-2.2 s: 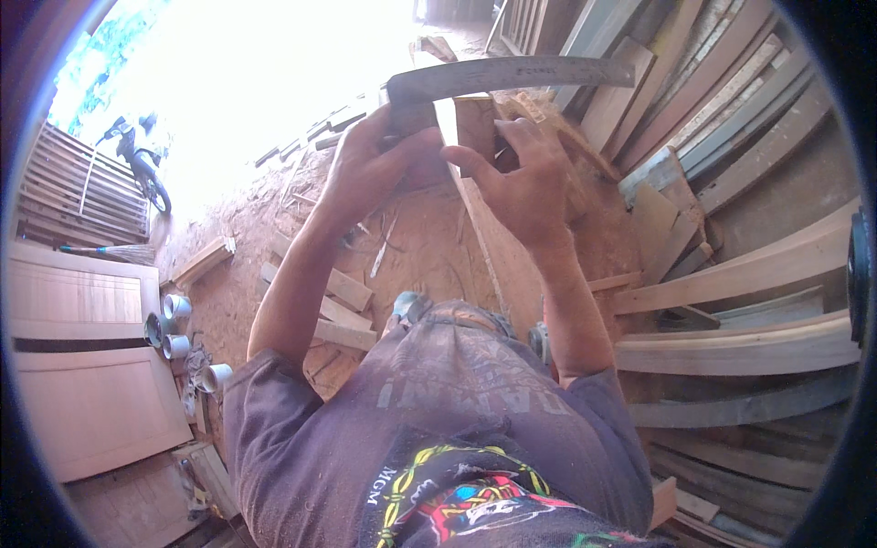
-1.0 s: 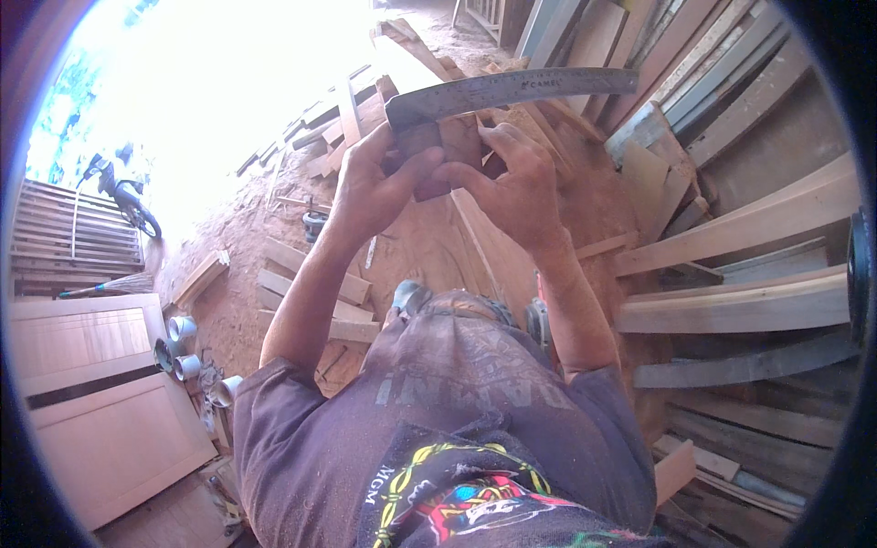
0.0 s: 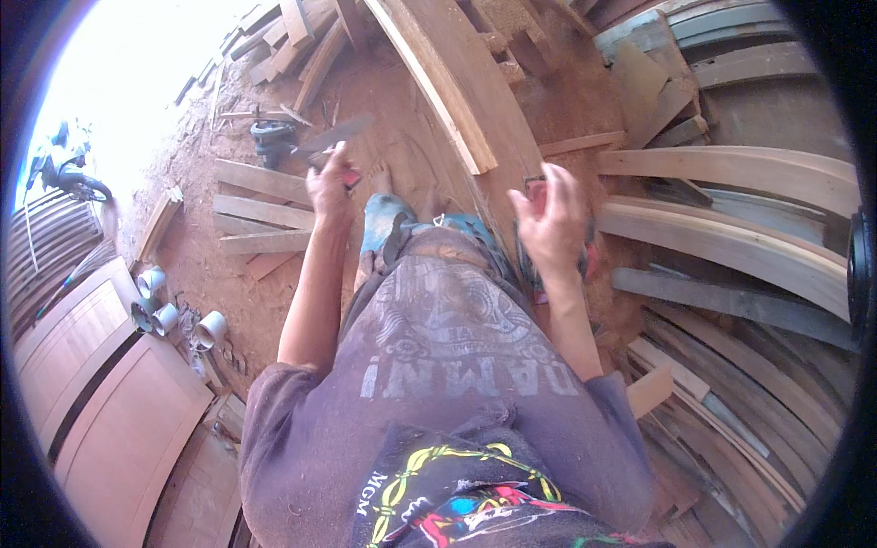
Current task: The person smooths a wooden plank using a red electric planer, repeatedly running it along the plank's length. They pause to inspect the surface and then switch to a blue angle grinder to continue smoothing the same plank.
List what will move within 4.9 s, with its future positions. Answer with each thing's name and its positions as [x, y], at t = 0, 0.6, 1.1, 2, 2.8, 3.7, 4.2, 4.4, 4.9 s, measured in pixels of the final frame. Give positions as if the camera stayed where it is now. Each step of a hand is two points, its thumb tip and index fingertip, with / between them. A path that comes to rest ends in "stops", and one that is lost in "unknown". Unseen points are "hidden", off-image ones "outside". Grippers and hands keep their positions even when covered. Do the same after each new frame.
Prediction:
metal try square: [329, 140] [428, 150] [440, 150] [411, 152] [298, 80] [491, 52] outside outside [334, 4]
light wooden plank: [432, 85] [432, 85] [432, 85] [432, 85] [432, 85] [430, 25] [431, 14] [436, 18] [446, 53]
red electric planer: [548, 226] [540, 229] [490, 189] [480, 101] [557, 233] [609, 310] stops
left hand: [343, 145]/[339, 149] [454, 143]/[457, 157] [463, 151]/[465, 161] [427, 156]/[432, 165] [282, 117]/[290, 103] [441, 121]/[432, 92] [435, 62]/[417, 25] [431, 65]/[417, 30] [337, 77]/[332, 61]
right hand: [516, 192]/[548, 166] [571, 251]/[548, 265] [517, 197]/[516, 229] [545, 79]/[515, 113] [577, 241]/[561, 260] [468, 132]/[503, 89] [448, 83]/[488, 42] [446, 85]/[487, 47] [492, 161]/[511, 142]

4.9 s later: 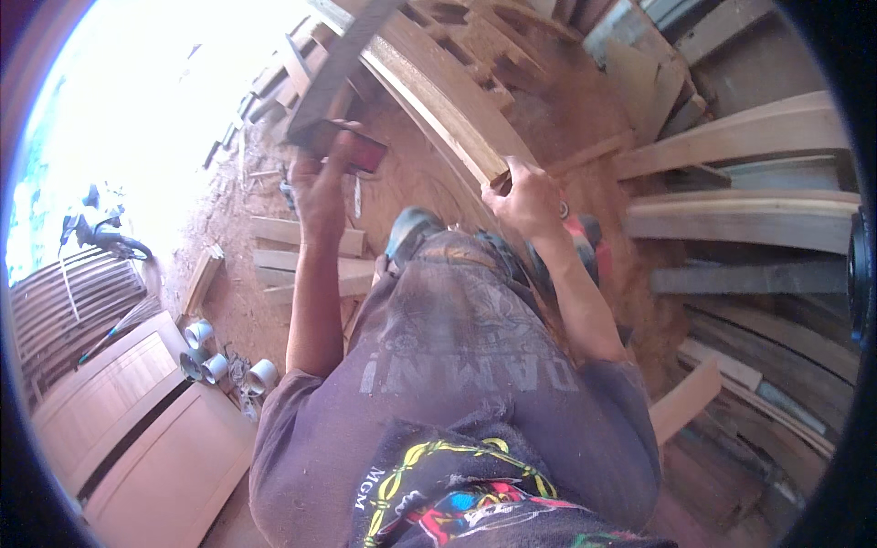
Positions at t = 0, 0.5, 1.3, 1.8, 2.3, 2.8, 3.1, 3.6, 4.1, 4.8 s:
metal try square: [329, 79] [325, 179] [446, 176] [461, 187] [423, 192] [326, 191] [323, 149] [395, 124] [473, 106] [266, 149]
light wooden plank: [432, 99] [441, 124] [441, 124] [441, 124] [441, 124] [441, 124] [441, 124] [449, 119] [415, 93] outside
red electric planer: [578, 249] [530, 210] [469, 192] [438, 191] [406, 130] [563, 233] [562, 238] [563, 266] stops
left hand: [343, 138]/[338, 124] [336, 173]/[332, 177] [472, 173]/[470, 184] [488, 188]/[479, 193] [434, 190]/[438, 197] [324, 213]/[327, 207] [335, 196]/[328, 183] [384, 194]/[377, 179] [446, 170]/[435, 147] [302, 211]/[294, 204]
right hand: [485, 183]/[498, 164] [563, 232]/[584, 224] [539, 219]/[545, 247] [519, 187]/[527, 217] [526, 117]/[513, 146] [587, 251]/[579, 271] [582, 252]/[575, 272] [492, 198]/[512, 172] [461, 179]/[479, 158] [392, 18]/outside

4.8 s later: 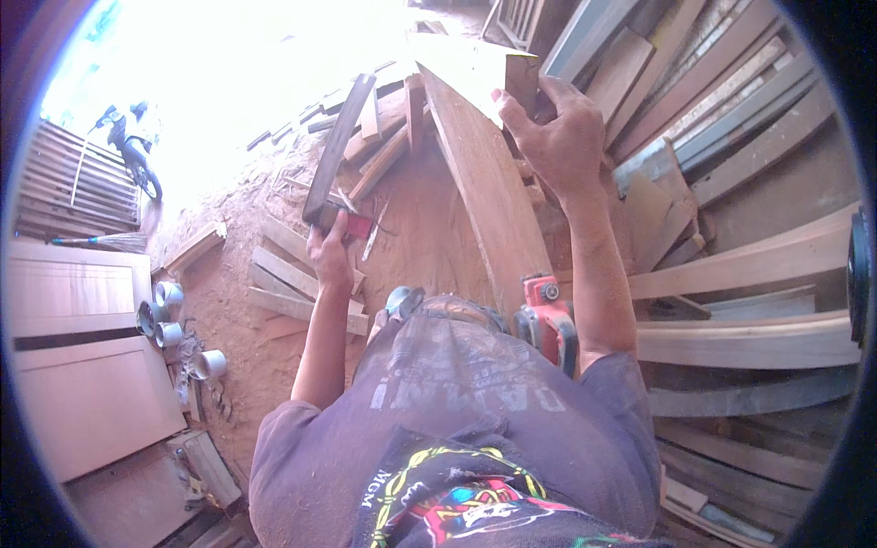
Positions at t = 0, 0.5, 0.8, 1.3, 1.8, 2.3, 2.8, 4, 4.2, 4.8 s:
metal try square: [336, 148] [324, 207] [331, 199] [331, 200] [335, 197] [340, 100] [434, 39] [425, 40] stops
light wooden plank: [480, 71] [466, 65] [458, 65] [452, 72] [456, 68] [458, 82] [446, 56] [442, 26] [445, 30] [451, 40]
left hand: [341, 213]/[335, 205] [335, 249]/[329, 244] [340, 241]/[334, 235] [340, 241]/[333, 235] [344, 238]/[337, 232] [339, 149]/[335, 144] [410, 62]/[409, 59] [408, 57]/[407, 57] stops
right hand: [496, 95]/[518, 81] [482, 88]/[501, 77] [468, 90]/[490, 77] [449, 95]/[472, 76] [458, 96]/[480, 56] [469, 126]/[494, 106] [465, 166]/[501, 124] [497, 150]/[559, 158] [499, 149]/[566, 169] [528, 174]/[588, 168]

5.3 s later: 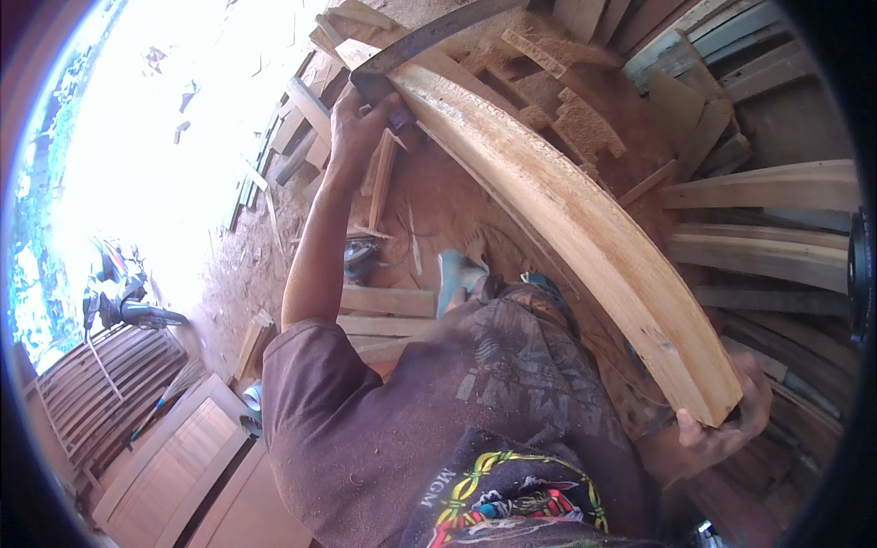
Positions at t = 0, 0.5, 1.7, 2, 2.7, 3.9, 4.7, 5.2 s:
metal try square: [404, 49] [412, 70] [490, 377] outside [650, 465] [715, 366] stops
light wooden plank: [548, 203] [529, 175] [520, 147] [503, 123] hidden [378, 39] stops
red electric planer: [662, 369] [662, 369] [662, 369] [662, 369] [662, 369] [654, 333] [662, 340] [662, 340]
left hand: [393, 98]/[388, 87] [406, 121]/[398, 109] [598, 507]/[560, 481] outside [667, 490]/[685, 407] [660, 380]/[676, 356] [492, 333]/[473, 325] [493, 309]/[474, 308]
right hand: [677, 414]/[718, 366] [660, 343]/[668, 321] [589, 281]/[608, 254] [551, 213]/[570, 184] [646, 329]/[653, 299] [656, 400]/[662, 392] [513, 298]/[509, 291] [412, 276]/[413, 272]

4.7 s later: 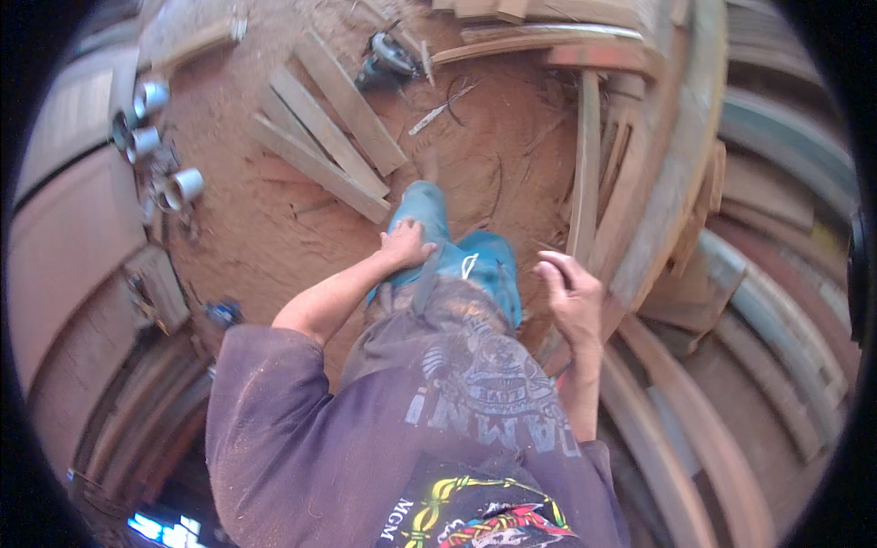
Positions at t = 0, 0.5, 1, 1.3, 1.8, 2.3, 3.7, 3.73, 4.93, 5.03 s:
blue circular saw: [389, 62] [389, 62] [390, 69] [397, 82] [488, 122] [734, 286] [684, 294] [682, 292] [652, 225] [653, 227]
left hand: [434, 249]/[421, 224] [449, 230]/[430, 211] [449, 218]/[435, 214] [451, 213]/[438, 208] [445, 223]/[434, 210] [373, 150]/[373, 149] [683, 286]/[677, 284] [682, 286]/[677, 284] [632, 291]/[626, 284] [631, 285]/[627, 276]
right hand: [548, 266]/[546, 255] [425, 131]/[427, 129] [391, 86]/[404, 80] [407, 68]/[417, 78] [547, 124]/[540, 146] [685, 299]/[673, 317] [663, 300]/[667, 288] [673, 293]/[677, 280] [710, 176]/[701, 170] [717, 193]/[710, 185]

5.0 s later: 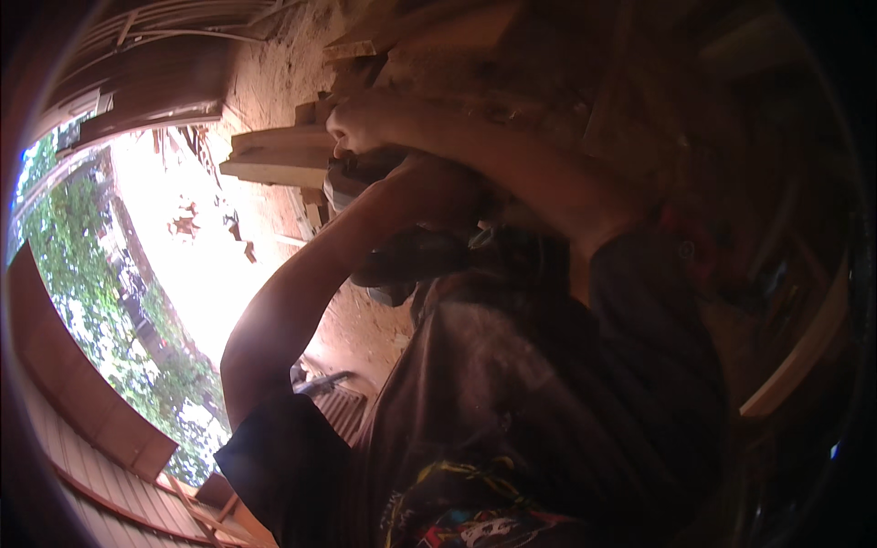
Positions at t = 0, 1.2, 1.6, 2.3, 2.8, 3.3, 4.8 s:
blue circular saw: [397, 233] [396, 241] [392, 250] [412, 203] [409, 203] [398, 212] [404, 247]
left hand: [471, 211]/[474, 200] [443, 216]/[456, 192] [452, 226]/[457, 203] [457, 260]/[452, 221] [447, 271]/[446, 220] [417, 254]/[425, 227] [425, 226]/[439, 192]
right hand: [336, 153]/[343, 142] [462, 205]/[458, 207] [455, 237]/[463, 188] [432, 251]/[440, 191] [427, 262]/[444, 190] [422, 257]/[437, 188] [438, 234]/[457, 174]

